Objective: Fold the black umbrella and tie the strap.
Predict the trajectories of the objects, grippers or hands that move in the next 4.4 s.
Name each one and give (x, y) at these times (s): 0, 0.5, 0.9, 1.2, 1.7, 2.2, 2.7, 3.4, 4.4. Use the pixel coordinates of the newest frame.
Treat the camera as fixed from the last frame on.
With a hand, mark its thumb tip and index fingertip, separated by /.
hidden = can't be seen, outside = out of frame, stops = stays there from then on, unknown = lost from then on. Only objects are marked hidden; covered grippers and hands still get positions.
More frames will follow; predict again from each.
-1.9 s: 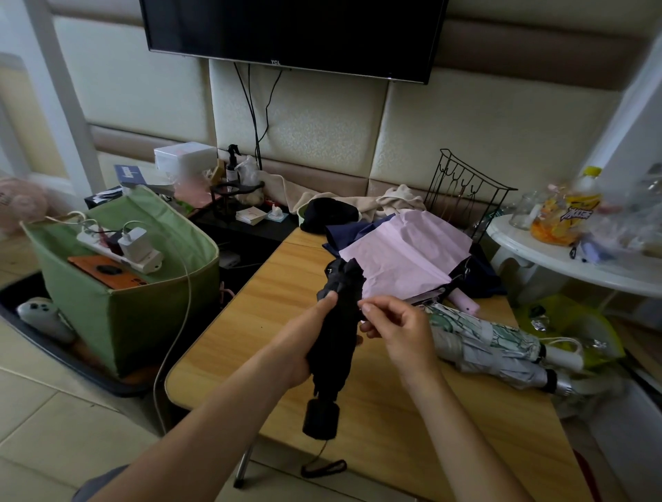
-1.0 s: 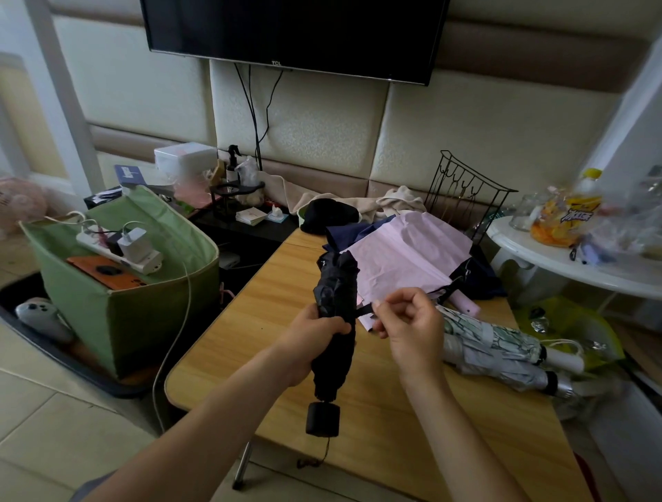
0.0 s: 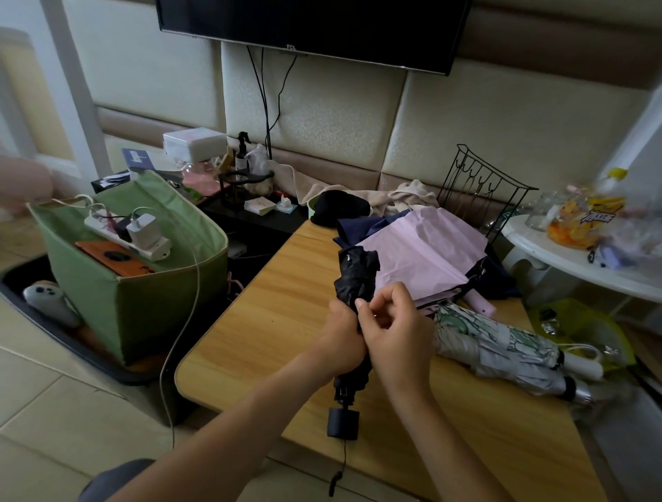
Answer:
black folding umbrella: (353, 333) (355, 329) (379, 329) (398, 359) (383, 363) (380, 375) (384, 353) (453, 364) (581, 409)
left hand: (370, 326)/(355, 317) (353, 286)/(357, 304) (378, 303)/(384, 306) (402, 335)/(393, 338) (386, 338)/(381, 340) (390, 340)/(382, 355) (395, 334)/(381, 341) (441, 374)/(425, 374) (462, 379)/(462, 344)
right hand: (359, 299)/(375, 308) (390, 305)/(379, 291) (403, 279)/(422, 279) (427, 284)/(426, 291) (382, 316)/(391, 326) (405, 300)/(408, 326) (378, 306)/(405, 287) (437, 281)/(469, 277) (478, 377)/(479, 339)

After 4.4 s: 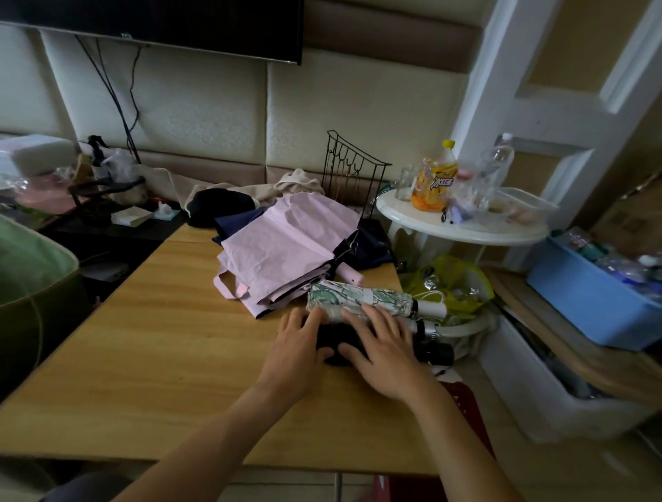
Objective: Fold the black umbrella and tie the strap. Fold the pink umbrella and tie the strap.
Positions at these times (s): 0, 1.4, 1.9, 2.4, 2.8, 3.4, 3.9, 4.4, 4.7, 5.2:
pink folding umbrella: (290, 246) (219, 269) (192, 326) (199, 308) (201, 306) (196, 306) (196, 307) (191, 309) stops
left hand: (330, 346)/(326, 315) (102, 247)/(108, 255) (101, 298)/(125, 327) (153, 315)/(146, 326) (144, 301)/(153, 318) (142, 327)/(125, 359) (138, 367)/(152, 327) (138, 333)/(139, 339) (106, 307)/(120, 337) (137, 325)/(127, 311)
right hand: (341, 341)/(343, 307) (288, 264)/(294, 264) (275, 307)/(265, 287) (268, 282)/(247, 266) (168, 386)/(182, 344) (201, 337)/(193, 337) (160, 389)/(163, 378) (150, 371)/(163, 345) (179, 300)/(191, 307) (173, 310)/(187, 334)

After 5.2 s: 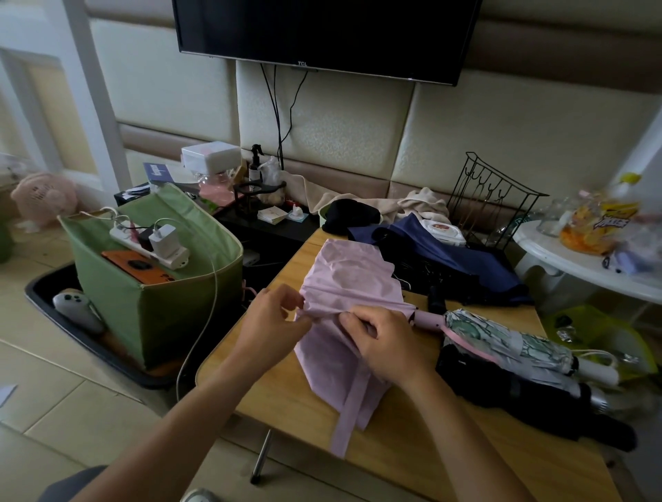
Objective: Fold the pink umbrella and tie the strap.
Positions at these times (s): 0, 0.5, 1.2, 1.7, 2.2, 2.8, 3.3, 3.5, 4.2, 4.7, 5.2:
pink folding umbrella: (353, 315) (350, 317) (350, 318) (354, 317) (352, 326) (349, 336) (347, 329) (348, 326) stops
left hand: (307, 318)/(302, 305) (293, 318)/(297, 325) (283, 312)/(291, 319) (318, 327)/(320, 330) (296, 361)/(295, 352) (298, 365)/(287, 386) (285, 360)/(292, 369) (295, 344)/(299, 350) (270, 375)/(274, 379) (280, 377)/(282, 368) (278, 360)/(272, 355)
right hand: (344, 313)/(357, 340) (336, 345)/(337, 340) (346, 334)/(342, 321) (354, 320)/(349, 300) (332, 362)/(334, 361) (337, 370)/(334, 358) (328, 362)/(321, 350) (291, 368)/(313, 340) (321, 404)/(320, 377) (293, 389)/(311, 370) (289, 404)/(300, 394)

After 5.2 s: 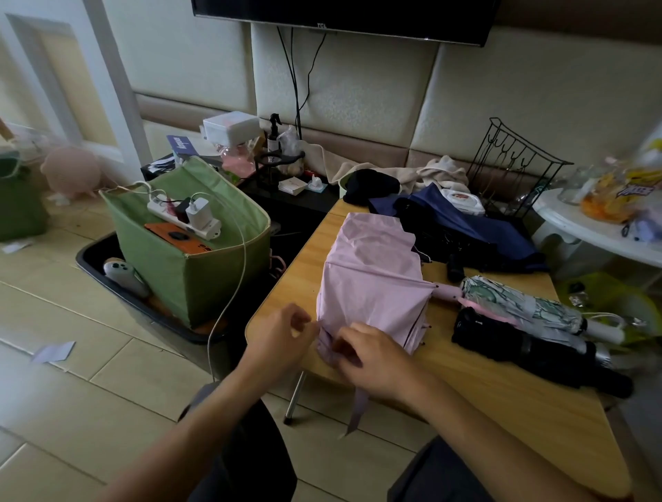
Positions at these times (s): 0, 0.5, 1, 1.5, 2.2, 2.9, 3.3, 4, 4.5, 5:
left hand: (315, 320)/(309, 316) (341, 346)/(352, 311) (357, 322)/(361, 293) (361, 332)/(361, 290) (363, 330)/(362, 288) (322, 290)/(322, 280) (337, 291)/(333, 292) (324, 300)/(318, 319) (364, 324)/(372, 292) (374, 345)/(373, 293)
right hand: (328, 355)/(336, 348) (359, 313)/(354, 316) (359, 336)/(363, 311) (385, 252)/(406, 237) (366, 310)/(372, 281) (381, 324)/(382, 318) (374, 333)/(380, 321) (403, 337)/(395, 337) (396, 342)/(390, 351) (393, 262)/(398, 248)

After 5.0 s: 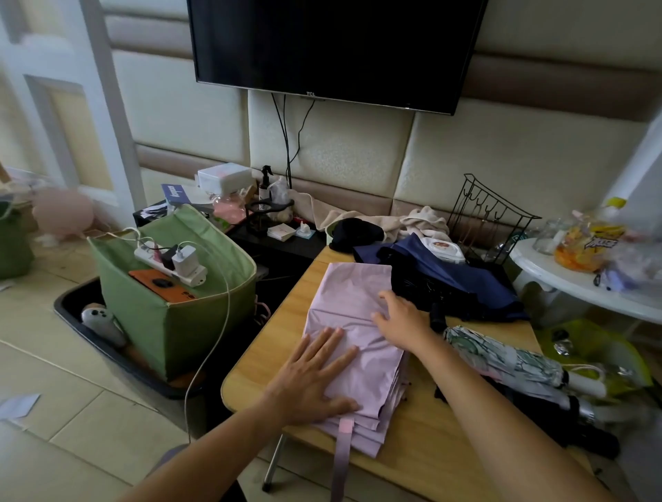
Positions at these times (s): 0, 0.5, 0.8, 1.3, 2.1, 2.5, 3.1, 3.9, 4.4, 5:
pink folding umbrella: (355, 342) (354, 343) (354, 347) (352, 351) (354, 348) (352, 347) (357, 348) (358, 348) (360, 350) (357, 356)
left hand: (355, 402)/(355, 344) (356, 400)/(356, 344) (355, 396)/(355, 340) (323, 319)/(322, 318) (311, 335)/(311, 348) (310, 344)/(305, 356) (350, 372)/(354, 331) (350, 379)/(356, 338) stops
right hand: (375, 312)/(380, 298) (358, 307)/(385, 275) (371, 333)/(382, 331) (367, 364)/(365, 359) (378, 357)/(389, 367) (381, 394)/(391, 384) (391, 385)/(395, 381) (370, 308)/(379, 317) (382, 291)/(400, 270) (383, 318)/(373, 307)

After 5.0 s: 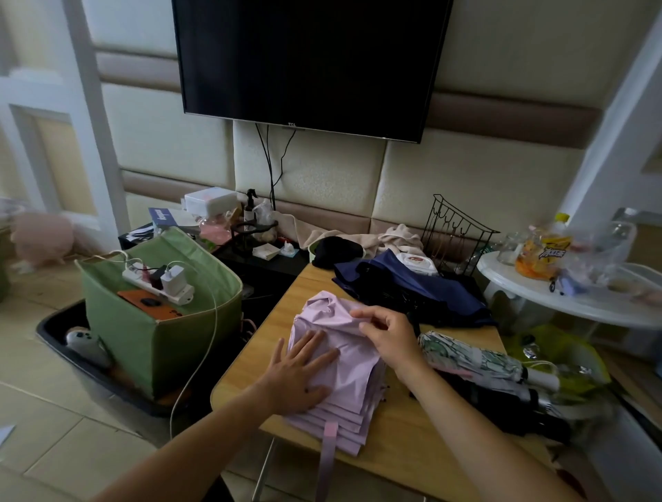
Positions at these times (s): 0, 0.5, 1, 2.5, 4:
pink folding umbrella: (338, 360) (337, 362) (337, 362) (338, 367) (334, 373)
left hand: (330, 386)/(337, 345) (313, 327)/(313, 314) (321, 319)/(312, 326) (315, 340)/(307, 306) (328, 359)/(328, 329)
right hand: (360, 324)/(350, 314) (367, 322)/(361, 319) (366, 340)/(361, 339) (364, 399)/(372, 397) (341, 363)/(344, 336)

